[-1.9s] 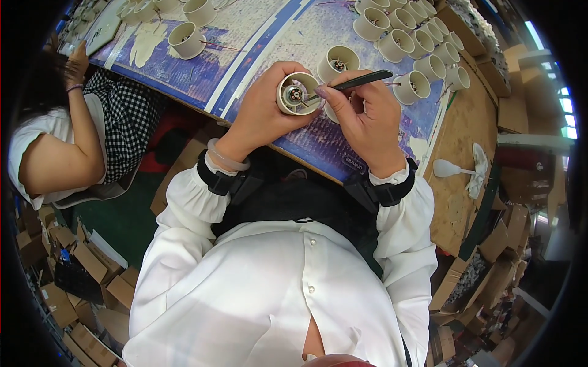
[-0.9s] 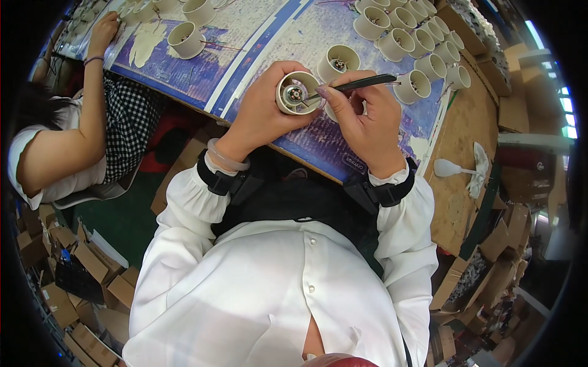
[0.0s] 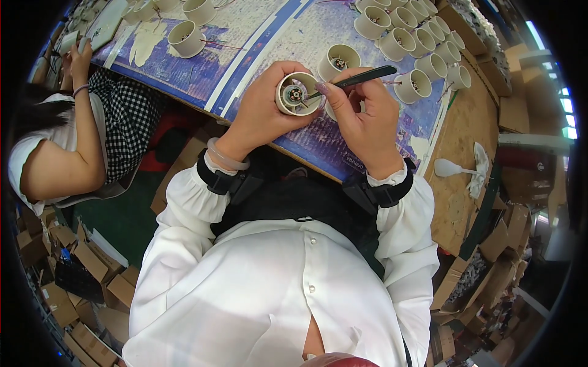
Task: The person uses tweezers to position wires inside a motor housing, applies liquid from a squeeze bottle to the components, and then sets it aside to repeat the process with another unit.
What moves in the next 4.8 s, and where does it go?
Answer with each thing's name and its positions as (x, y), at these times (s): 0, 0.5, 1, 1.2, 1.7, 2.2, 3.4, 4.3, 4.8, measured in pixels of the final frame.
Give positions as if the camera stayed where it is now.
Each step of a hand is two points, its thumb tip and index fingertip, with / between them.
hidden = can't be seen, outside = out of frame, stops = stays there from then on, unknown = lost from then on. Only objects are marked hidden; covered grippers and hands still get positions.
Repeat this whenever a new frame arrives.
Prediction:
cream cylindrical motor housing: (300, 94) (300, 95) (294, 91) (297, 94) (298, 114) (291, 92) (295, 89) (306, 101) (313, 109)
dark green tweezers: (353, 81) (353, 85) (375, 79) (427, 75) (387, 118) stops
white squeeze bottle: (448, 168) (448, 168) (448, 168) (448, 168) (448, 168) (444, 164) (404, 162) (399, 162) (400, 163)
left hand: (318, 114)/(304, 76) (314, 111)/(304, 75) (311, 109)/(302, 75) (303, 112)/(294, 77) (311, 146)/(314, 103) (308, 114)/(306, 80) (313, 115)/(303, 73) (315, 127)/(313, 78) (323, 140)/(324, 85)
right hand: (324, 88)/(333, 82) (324, 92)/(334, 85) (348, 83)/(359, 74) (416, 87)/(426, 82) (400, 148)/(412, 144) (434, 171)/(449, 170) (404, 164)/(396, 150) (407, 155)/(397, 150) (408, 157)/(398, 154)

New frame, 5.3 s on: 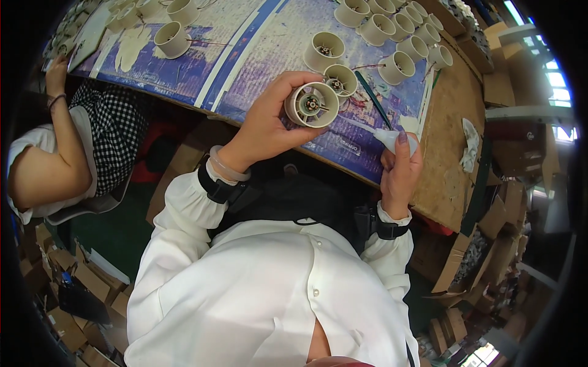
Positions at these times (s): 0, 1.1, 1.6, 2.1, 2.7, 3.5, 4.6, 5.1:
cream cylindrical motor housing: (312, 105) (300, 95) (310, 107) (310, 109) stops
white squeeze bottle: (394, 140) (392, 139) (395, 143) (400, 154) (403, 161) (398, 174) (385, 185) (385, 187)
right hand: (402, 135)/(393, 135) (400, 132)/(391, 135) (402, 136)/(394, 138) (403, 147)/(401, 147) (402, 154)/(404, 153) (388, 171)/(402, 165) (371, 185)/(392, 177) (367, 187)/(391, 178)

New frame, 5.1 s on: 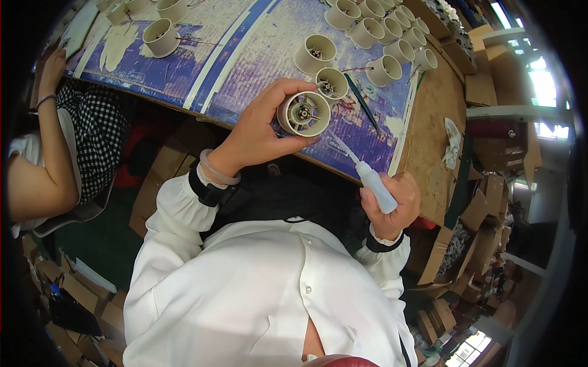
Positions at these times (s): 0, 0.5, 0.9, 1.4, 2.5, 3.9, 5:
cream cylindrical motor housing: (305, 114) (305, 115) (302, 115) (238, 78) stops
cream cylindrical motor housing: (331, 84) (331, 84) (331, 84) (331, 84) (318, 95) (329, 106) (326, 110)
white squeeze bottle: (376, 186) (376, 186) (383, 181) (409, 159) (403, 164) (392, 163) (390, 180)
left hand: (307, 140)/(313, 91) (308, 141)/(314, 91) (306, 140)/(313, 89) (251, 97)/(239, 56) (313, 119)/(313, 72) (320, 133)/(322, 81) (313, 137)/(319, 86)
right hand: (357, 187)/(381, 178) (359, 187)/(383, 178) (372, 184)/(390, 173) (415, 158)/(411, 153) (411, 163)/(401, 158) (396, 160)/(392, 156) (378, 180)/(397, 171)

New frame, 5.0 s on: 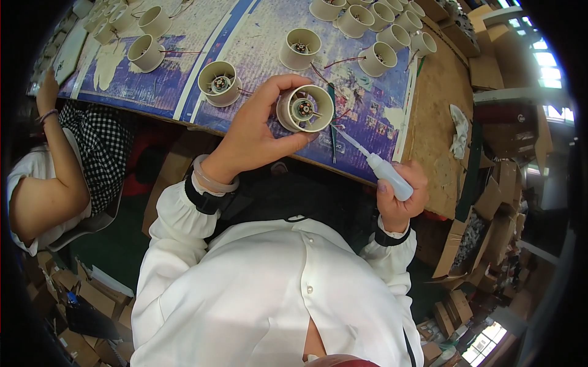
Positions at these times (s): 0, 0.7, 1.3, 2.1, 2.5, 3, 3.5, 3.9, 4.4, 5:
cream cylindrical motor housing: (307, 109) (304, 110) (302, 110) (230, 65) stops
cream cylindrical motor housing: (300, 49) (300, 49) (300, 49) (300, 49) (303, 54) (292, 80) (286, 83) (287, 87) (300, 98) (299, 98)
white squeeze bottle: (390, 176) (388, 179) (396, 170) (415, 157) (412, 158) (402, 152) (390, 146) (387, 146) (388, 147) (390, 154)
right hand: (376, 177)/(397, 167) (372, 183)/(394, 169) (388, 175)/(400, 162) (426, 157)/(414, 149) (422, 157)/(408, 152) (414, 151)/(400, 145) (395, 142)/(390, 138) (393, 142)/(387, 138) (389, 144)/(386, 142) (390, 151)/(390, 145)

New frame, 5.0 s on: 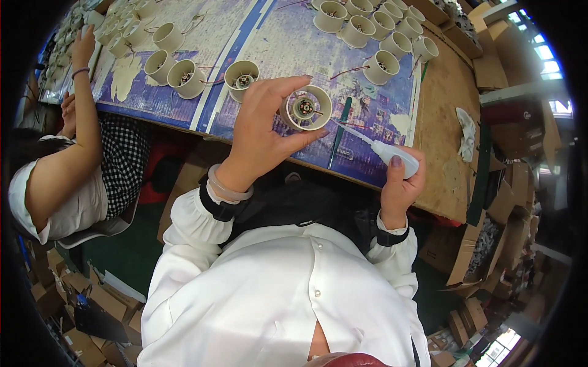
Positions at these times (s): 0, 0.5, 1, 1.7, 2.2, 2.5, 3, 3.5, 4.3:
cream cylindrical motor housing: (306, 108) (306, 109) (309, 109) (308, 111) (308, 112) (307, 113) (296, 112) (234, 125) (168, 57)
white squeeze bottle: (395, 158) (391, 165) (390, 169) (382, 175) (380, 175) (377, 180) (440, 150) (450, 149) (449, 147)
right hand: (394, 155)/(395, 150) (379, 165)/(395, 156) (372, 170)/(396, 159) (369, 177)/(389, 167) (365, 178)/(388, 167) (363, 182)/(386, 170) (445, 167)/(435, 149) (439, 147)/(440, 139) (452, 166)/(471, 152)

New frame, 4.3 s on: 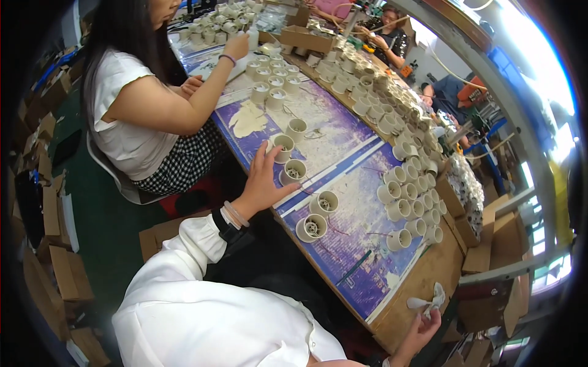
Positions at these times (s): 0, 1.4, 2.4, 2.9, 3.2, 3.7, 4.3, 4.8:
cream cylindrical motor housing: (294, 172) (272, 152) (267, 146) (266, 146) (268, 149) (274, 153) stops
cream cylindrical motor housing: (324, 204) (324, 204) (340, 164) (323, 135) stops
cream cylindrical motor housing: (311, 228) (311, 228) (311, 228) (311, 228) (313, 155) stops
left hand: (296, 185)/(281, 147) (280, 161)/(272, 131) (269, 158)/(266, 132) (271, 160)/(263, 132) (272, 159)/(262, 133) (282, 163)/(275, 137) (357, 228)/(364, 215) (408, 194)/(412, 173)
right hand: (415, 319)/(434, 313) (309, 166)/(327, 132) (338, 168)/(345, 153) (325, 169)/(333, 150) (312, 167)/(319, 155) (356, 282)/(367, 270) (358, 283)/(369, 269) (401, 270)/(415, 256)

